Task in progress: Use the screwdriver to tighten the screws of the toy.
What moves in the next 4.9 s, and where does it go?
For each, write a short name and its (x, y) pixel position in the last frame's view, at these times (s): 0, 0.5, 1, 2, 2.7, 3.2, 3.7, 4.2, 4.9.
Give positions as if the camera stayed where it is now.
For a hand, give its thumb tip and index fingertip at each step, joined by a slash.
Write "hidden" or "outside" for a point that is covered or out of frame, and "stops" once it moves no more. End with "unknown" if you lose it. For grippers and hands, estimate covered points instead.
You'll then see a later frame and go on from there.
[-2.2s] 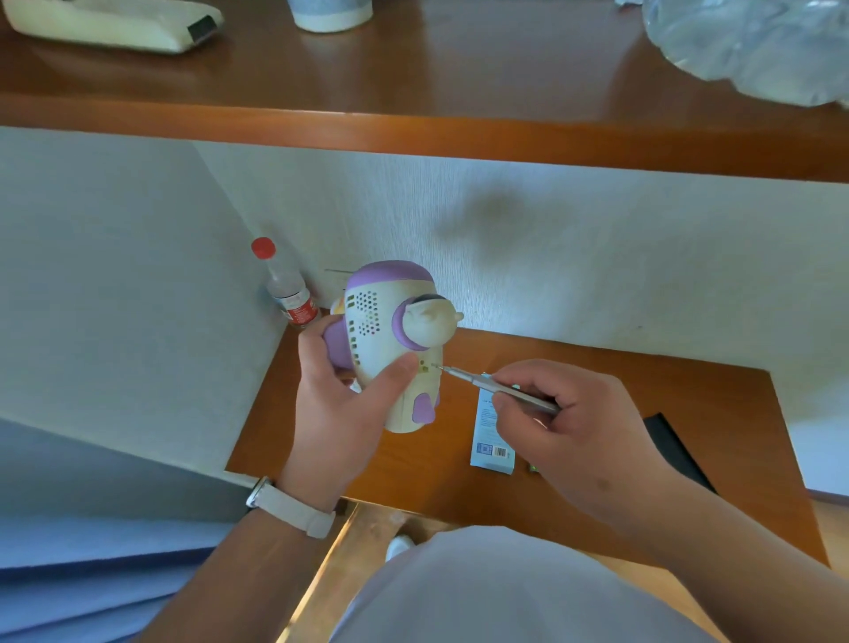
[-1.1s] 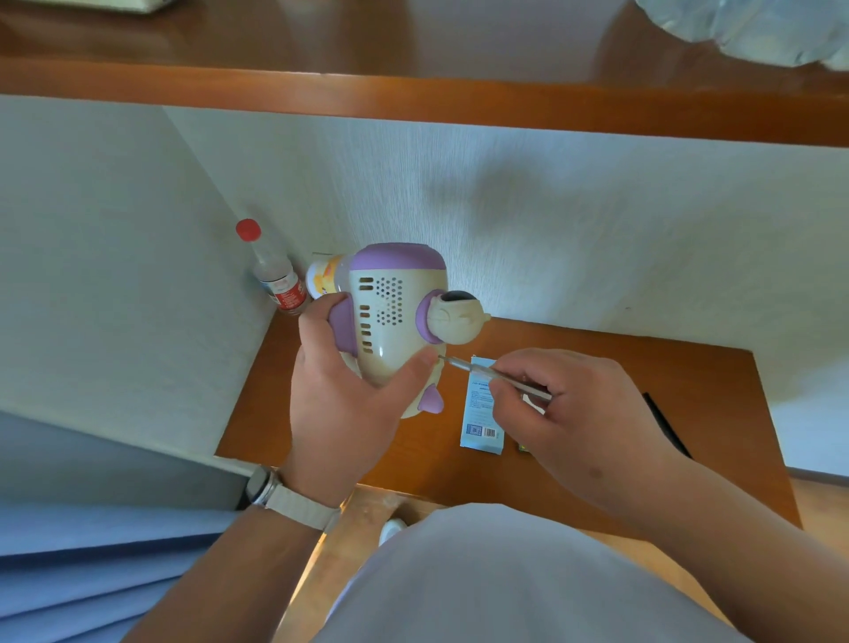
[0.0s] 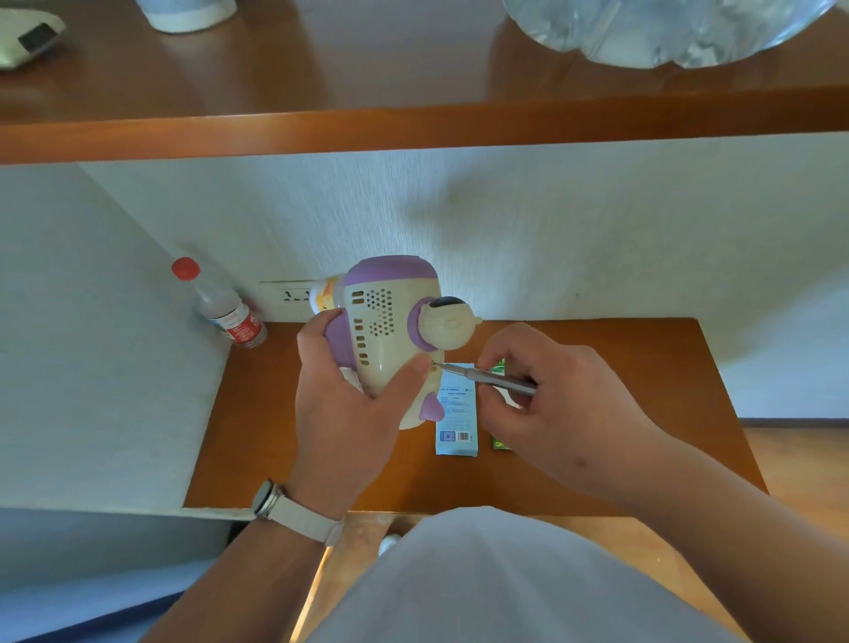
white and purple toy: (393, 334) (396, 328) (401, 329) (418, 326) (410, 321) (417, 319) (404, 307) (386, 317) (374, 337)
silver screwdriver: (494, 379) (499, 370) (503, 370) (520, 376) (513, 364) (517, 361) (502, 342) (485, 348) (470, 366)
left hand: (424, 363)/(350, 309) (425, 352)/(353, 301) (432, 352)/(361, 299) (447, 352)/(380, 296) (439, 347)/(369, 294) (450, 337)/(381, 292) (427, 326)/(368, 285) (411, 334)/(346, 293) (399, 355)/(337, 317)
right hand: (472, 391)/(490, 393) (474, 376)/(482, 381) (481, 374)/(505, 392) (500, 385)/(503, 378) (499, 374)/(499, 369) (498, 372)/(503, 359) (487, 345)/(496, 357) (469, 357)/(477, 358) (453, 374)/(469, 380)

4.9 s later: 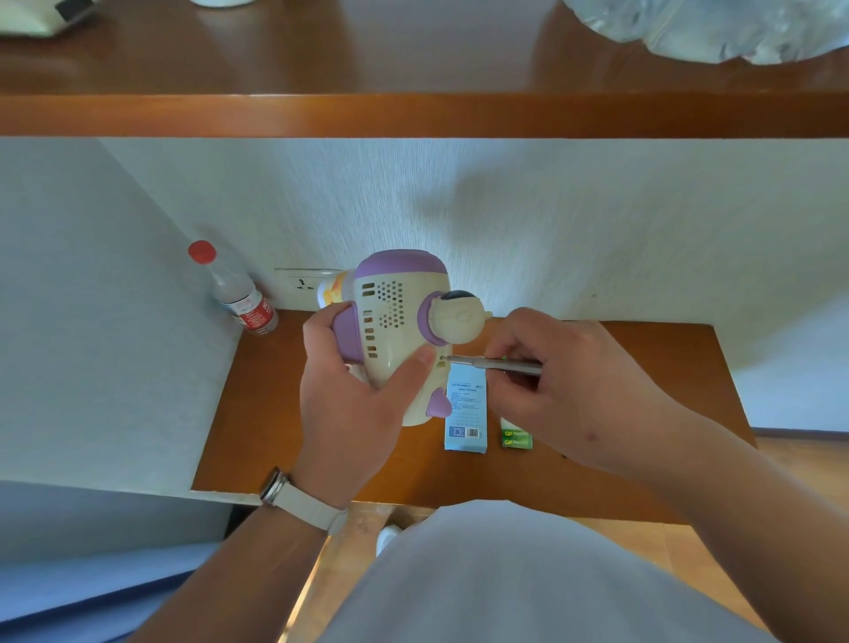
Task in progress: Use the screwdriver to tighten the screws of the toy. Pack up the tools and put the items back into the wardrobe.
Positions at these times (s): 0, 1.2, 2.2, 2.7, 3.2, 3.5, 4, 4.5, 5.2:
white and purple toy: (402, 330) (391, 335) (376, 362) (379, 378) (374, 386) stops
silver screwdriver: (500, 365) (479, 370) (459, 360) (454, 387) (456, 391) (449, 389) (432, 388) (446, 380) (551, 406)
left hand: (427, 350)/(364, 308) (411, 353)/(356, 309) (368, 351)/(349, 340) (369, 372)/(360, 363) (367, 385)/(358, 373) (365, 382)/(355, 372) (327, 396)/(323, 387) (440, 384)/(454, 382) (555, 391)/(560, 399)
right hand: (481, 372)/(500, 379) (461, 375)/(473, 384) (465, 363)/(454, 387) (458, 390)/(446, 409) (455, 392)/(448, 409) (451, 391)/(448, 409) (434, 387)/(432, 407) (449, 382)/(450, 405) (573, 379)/(565, 380)

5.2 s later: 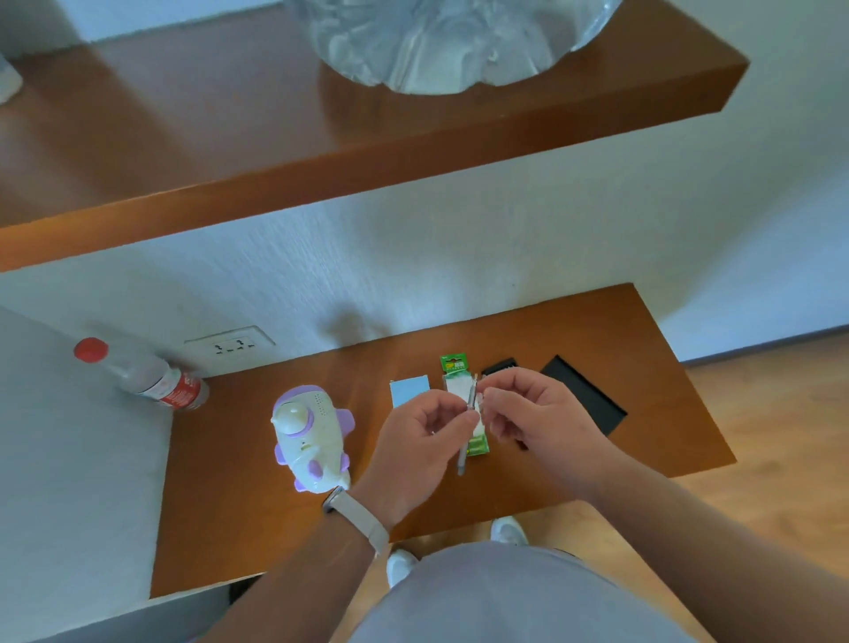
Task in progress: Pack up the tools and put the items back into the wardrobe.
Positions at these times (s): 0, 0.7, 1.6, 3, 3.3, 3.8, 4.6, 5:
silver screwdriver: (468, 424) (535, 391) (515, 417) (505, 410) (505, 409) (509, 391) (510, 398) (496, 409)
black screwdriver bit tray: (503, 371) (503, 371) (503, 371) (503, 371) (522, 399) (532, 390) (539, 390) (523, 399)
left hand: (472, 407)/(476, 414) (531, 389)/(544, 391) (506, 399)/(506, 405) (500, 401)/(488, 397) (498, 402)/(487, 395) (516, 389)/(506, 384) (513, 385)/(503, 377) (498, 399)/(490, 387)
right hand: (484, 391)/(473, 397) (548, 375)/(543, 377) (537, 388)/(535, 391) (512, 391)/(523, 375) (512, 394)/(527, 389) (522, 386)/(534, 376) (590, 388)/(598, 380) (573, 419)/(590, 385)

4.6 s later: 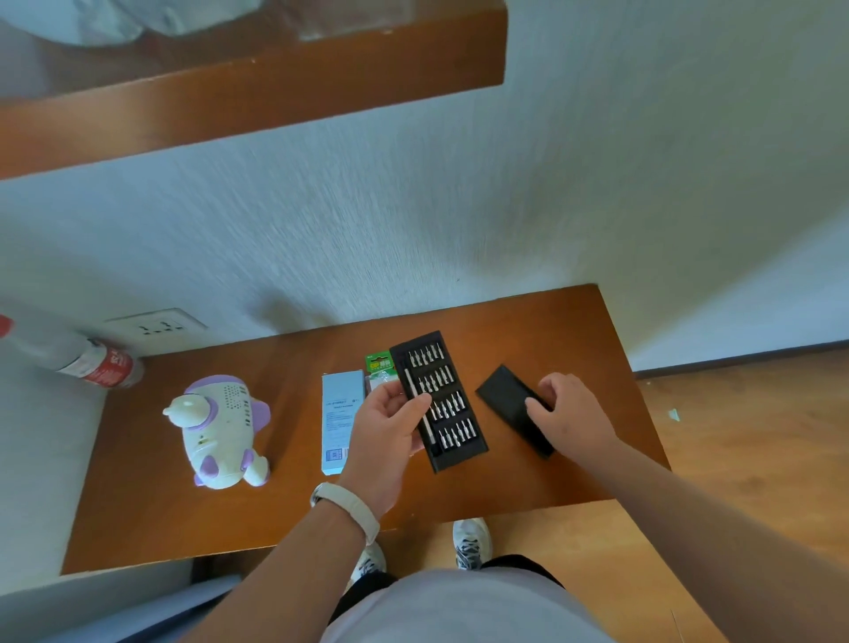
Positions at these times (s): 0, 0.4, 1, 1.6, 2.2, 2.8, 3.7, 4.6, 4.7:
silver screwdriver: (419, 406) (404, 416) (399, 405) (398, 403) (393, 381) (379, 375) (368, 382) (377, 395) (375, 397)
black screwdriver bit tray: (439, 402) (422, 410) (416, 400) (416, 397) (411, 374) (384, 356) (371, 363) (373, 373) (374, 376)
black case cover: (517, 407) (510, 401) (520, 405) (518, 390) (491, 382) (474, 420) (466, 433) (448, 412) (451, 413)
left hand: (422, 392)/(416, 382) (407, 405)/(402, 391) (401, 395)/(396, 383) (400, 390)/(394, 379) (394, 369)/(388, 358) (375, 358)/(361, 347) (357, 362)/(344, 354) (369, 379)/(354, 359) (352, 377)/(344, 358)
right hand: (525, 397)/(536, 389) (507, 428)/(534, 392) (515, 429)/(501, 391) (519, 369)/(490, 383) (493, 402)/(482, 367) (464, 447)/(473, 372) (468, 462)/(469, 388) (449, 436)/(444, 370) (453, 436)/(445, 370)

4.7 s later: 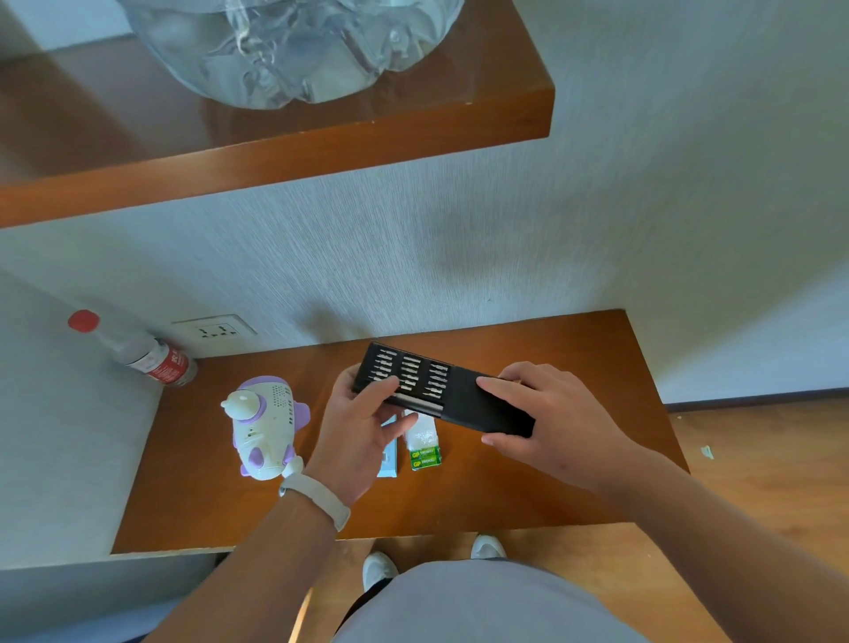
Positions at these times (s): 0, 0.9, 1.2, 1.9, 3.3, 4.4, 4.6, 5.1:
silver screwdriver: (413, 400) (409, 428) (405, 438) hidden hidden hidden hidden hidden
black screwdriver bit tray: (413, 381) (402, 404) (395, 416) (375, 407) hidden hidden hidden hidden
black case cover: (490, 404) (510, 402) (491, 407) (446, 411) (314, 419) (301, 444) (306, 443) (338, 428)
green and white battery pack: (422, 437) (422, 437) (422, 437) (422, 437) (422, 437) (409, 413) (410, 416) (386, 397)
left hand: (393, 380)/(386, 364) (385, 392)/(376, 376) (391, 398)/(385, 382) (404, 396)/(390, 380) (313, 411)/(314, 389) (299, 441)/(303, 420) (304, 437)/(308, 414) (335, 418)/(341, 401)
right hand: (483, 439)/(478, 378) (519, 397)/(536, 369) (501, 398)/(522, 373) (457, 401)/(480, 375) (325, 433)/(332, 432) (408, 447)/(438, 438) (414, 451)/(426, 444) (390, 442)/(400, 426)

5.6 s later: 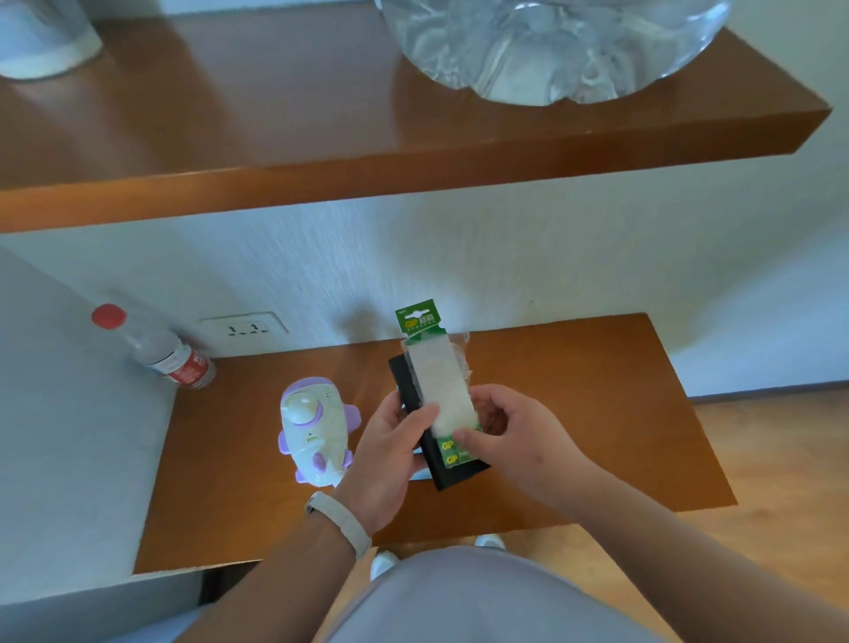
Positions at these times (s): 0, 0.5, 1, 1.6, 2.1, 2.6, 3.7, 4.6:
black case cover: (435, 427) (401, 428) (325, 433) (267, 457) (283, 460) (405, 472) outside outside
green and white battery pack: (439, 384) (390, 396) (301, 394) (252, 418) (276, 417) (409, 425) outside outside
light blue box: (421, 468) (421, 468) (421, 468) (359, 426) (339, 455) (432, 543) hidden outside
left hand: (433, 403)/(433, 385) (393, 411)/(393, 391) (301, 415)/(305, 389) (257, 431)/(274, 399) (271, 435)/(296, 408) (400, 442)/(415, 421) outside outside
right hand: (448, 429)/(455, 402) (420, 421)/(418, 396) (429, 433)/(438, 420) (394, 446)/(426, 413) (410, 450)/(424, 429) (493, 484)/(510, 466) outside outside

